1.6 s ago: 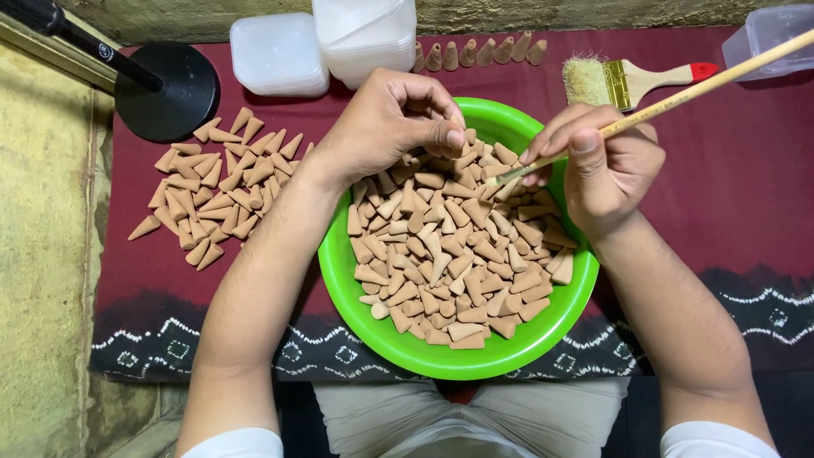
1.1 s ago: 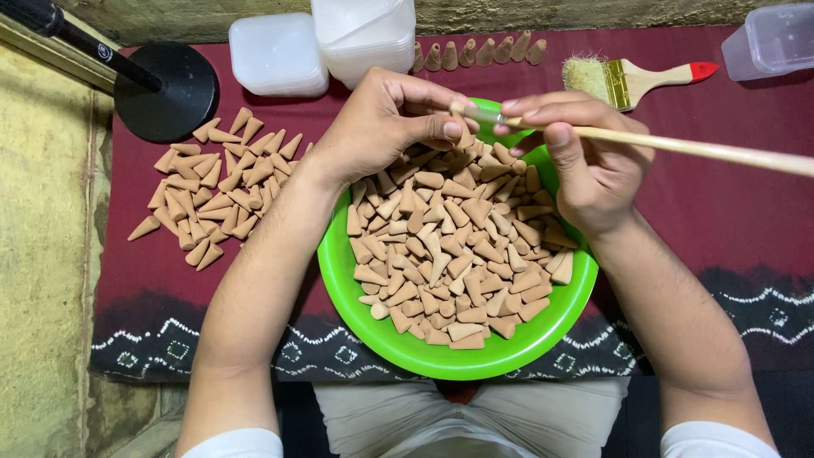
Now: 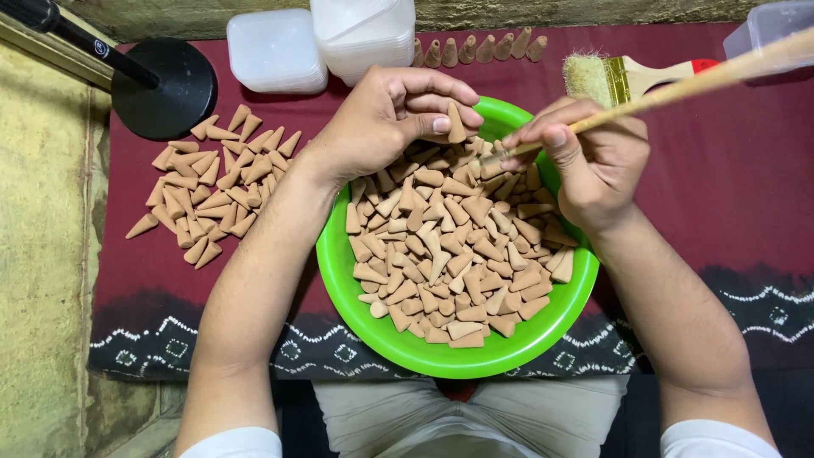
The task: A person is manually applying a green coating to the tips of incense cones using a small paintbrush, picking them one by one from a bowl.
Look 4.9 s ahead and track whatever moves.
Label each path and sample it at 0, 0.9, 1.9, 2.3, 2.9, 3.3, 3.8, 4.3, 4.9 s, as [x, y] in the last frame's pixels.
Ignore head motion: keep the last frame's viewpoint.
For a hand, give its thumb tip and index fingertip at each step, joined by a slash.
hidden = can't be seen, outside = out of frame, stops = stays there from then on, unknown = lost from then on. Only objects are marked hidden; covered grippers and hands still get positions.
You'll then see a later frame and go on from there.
thin long-handled wooden paintbrush: [649, 100] [638, 139] [653, 102] [642, 129] [642, 137] [651, 126] [639, 154] [643, 140] [654, 133]
tan incense cone: [455, 123] [459, 124] [459, 134] [463, 135] [466, 143] [461, 141] [466, 132] stops
left hand: [453, 120]/[476, 99] [463, 131]/[472, 107] [471, 140]/[466, 127] [472, 147]/[459, 134] [470, 150]/[454, 134] [470, 147]/[454, 138] [469, 147]/[470, 122] [462, 143]/[473, 108] [464, 139]/[470, 114]
right hand: [545, 125]/[525, 138] [562, 125]/[535, 120] [577, 130]/[545, 146] [550, 131]/[555, 124] [558, 137]/[564, 134] [542, 141]/[547, 151] [544, 142]/[544, 131] [563, 132]/[559, 131] [560, 138]/[549, 141]

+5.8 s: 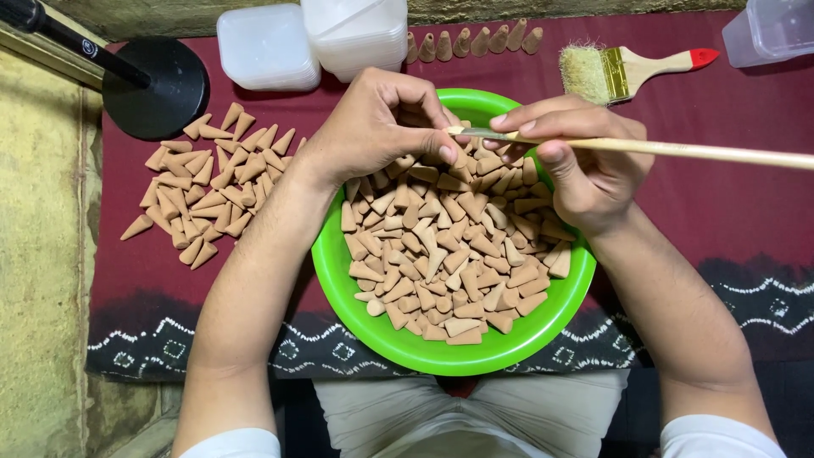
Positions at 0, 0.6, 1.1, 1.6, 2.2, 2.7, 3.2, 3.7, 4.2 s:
thin long-handled wooden paintbrush: [636, 146] [641, 144] [650, 113] [636, 140] [638, 148] [643, 133] [649, 104] [639, 139] [643, 137]
left hand: [464, 151]/[453, 140] [460, 133]/[462, 115] [454, 130]/[458, 97] [456, 132]/[463, 97] [464, 140]/[464, 132] [463, 136]/[463, 126] [457, 125]/[457, 109] [459, 139]/[462, 89] [464, 135]/[465, 123]
right hand: [541, 141]/[525, 132] [571, 136]/[548, 130] [565, 126]/[545, 133] [540, 132]/[518, 125] [548, 142]/[526, 132] [584, 134]/[554, 131] [565, 121]/[541, 136] [549, 132]/[528, 124] [581, 134]/[548, 119]

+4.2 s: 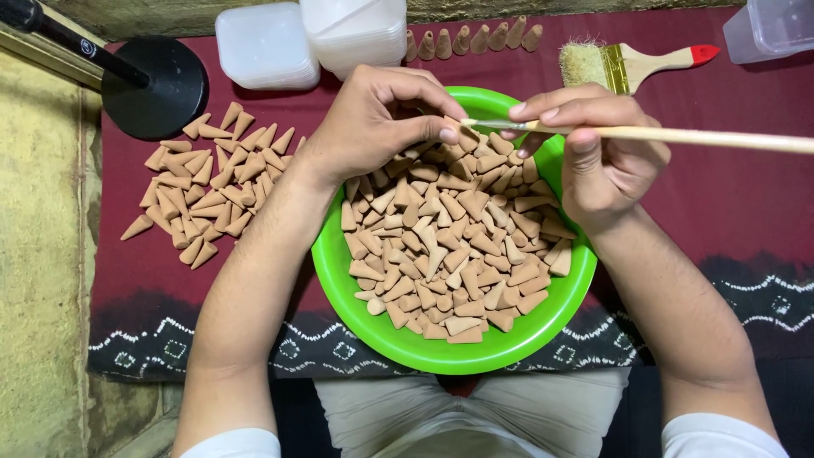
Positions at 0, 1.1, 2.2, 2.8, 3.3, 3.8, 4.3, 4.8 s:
thin long-handled wooden paintbrush: [642, 134] [646, 126] [640, 141] [642, 144] [657, 118] [634, 142] [633, 137] [661, 99]
tan incense cone: [462, 134] [461, 132] [456, 139] [456, 139] [460, 125] [461, 124] [460, 126] [455, 118]
left hand: [463, 133]/[464, 120] [455, 127]/[460, 99] [465, 139]/[456, 137] [464, 131]/[454, 133] [459, 126]/[458, 91] [456, 127]/[457, 84] [458, 123]/[463, 84] [451, 117]/[451, 80]
right hand: [580, 131]/[547, 116] [554, 129]/[528, 131] [581, 139]/[549, 130] [593, 146]/[558, 137] [590, 126]/[557, 135] [558, 132]/[533, 116] [557, 134]/[528, 122] [595, 127]/[563, 136]

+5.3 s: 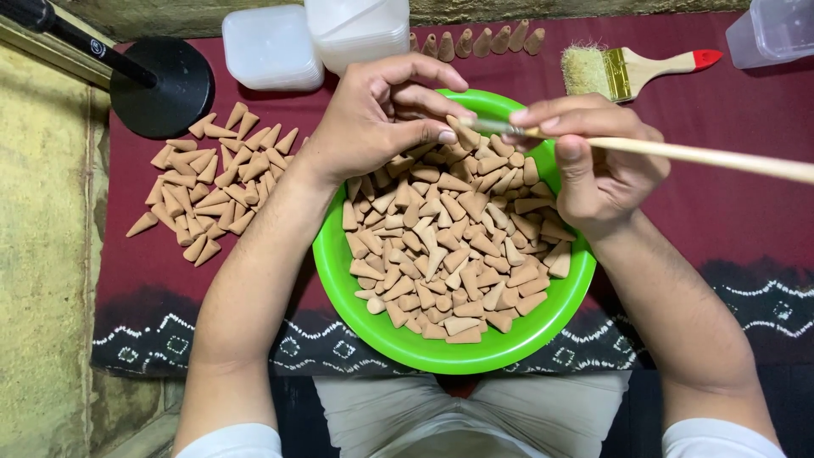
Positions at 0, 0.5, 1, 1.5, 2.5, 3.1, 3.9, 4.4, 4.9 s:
thin long-handled wooden paintbrush: [642, 146] [658, 117] [659, 99] [713, 120] [669, 323] [671, 327] [668, 321] [679, 321] [675, 315]
tan incense cone: [463, 132] [458, 126] [356, 63] [252, 246] stops
left hand: [459, 130]/[465, 88] [453, 119]/[459, 109] [343, 76]/[341, 68] [236, 211]/[231, 208] [317, 292]/[318, 256] [320, 294]/[328, 256] [329, 265]/[332, 254] [323, 266]/[327, 248] [413, 217]/[409, 200]
right hand: [564, 134]/[547, 126] [589, 120]/[567, 132] [571, 122]/[547, 136] [663, 114]/[637, 121] [651, 274]/[641, 259] [652, 273]/[643, 257] [647, 266]/[639, 254] [660, 264]/[650, 252] [654, 260]/[646, 247]

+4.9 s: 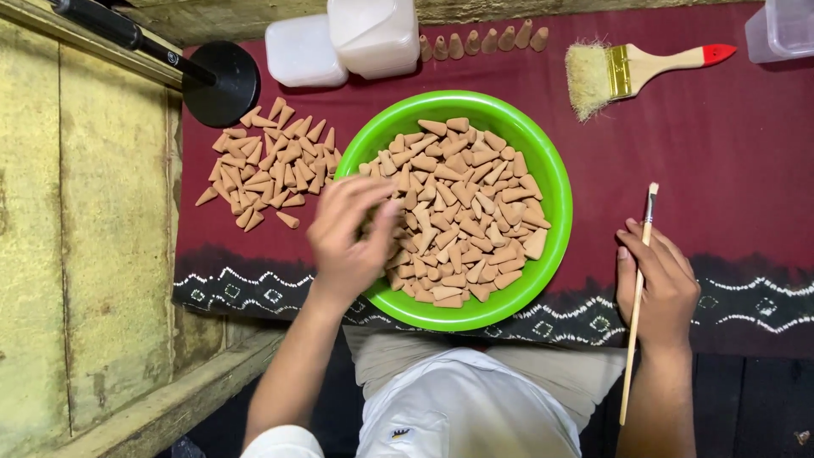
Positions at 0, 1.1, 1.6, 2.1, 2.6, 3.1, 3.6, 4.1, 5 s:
thin long-handled wooden paintbrush: [639, 295] [709, 310] [563, 222] [508, 142] [519, 159] [523, 193] [531, 221] [522, 166] [512, 159]
tan incense cone: hidden [421, 184] [391, 190] [361, 166] [366, 172] [372, 171] [367, 169] [375, 178] [377, 178]
left hand: [398, 203]/[395, 190] [412, 184]/[419, 160] [383, 194]/[386, 171] [341, 160]/[360, 143] [353, 165]/[365, 156] [360, 165]/[373, 164] [353, 165]/[368, 160] [361, 169]/[376, 151] [362, 167]/[377, 151]
right hand: [627, 246]/[620, 233] [681, 239]/[693, 210] [446, 192]/[435, 195] [391, 169]/[407, 159] [413, 136]/[427, 145] [398, 175]/[414, 183] [401, 167]/[416, 172] [408, 168]/[417, 169] [402, 181]/[407, 181]

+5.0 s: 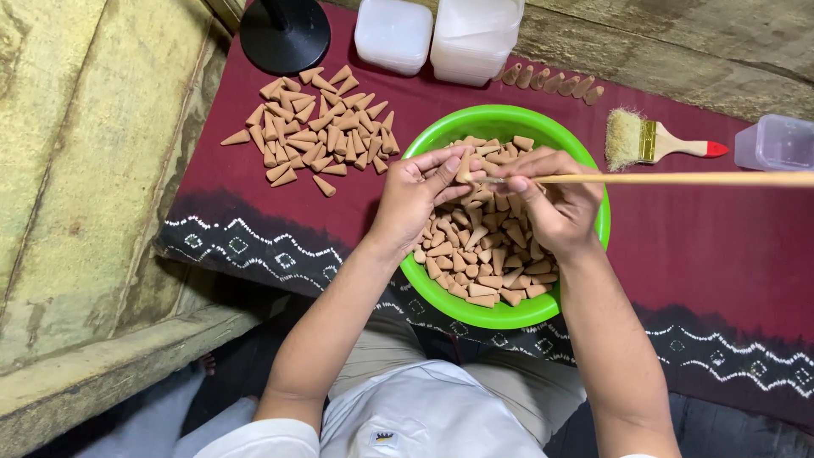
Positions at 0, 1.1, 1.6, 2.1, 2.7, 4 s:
thin long-handled wooden paintbrush: [630, 178] [641, 176] [635, 176] [636, 185] [644, 197] [642, 209]
left hand: [460, 153]/[468, 144] [464, 159]/[464, 142] [478, 173]/[466, 148] [472, 167]/[465, 148] [463, 158]/[468, 145] [462, 161]/[474, 148]
right hand: [508, 174]/[511, 176] [520, 174]/[516, 175] [520, 174]/[519, 177] [521, 171]/[518, 173] [514, 169]/[515, 170] [513, 153]/[513, 155]

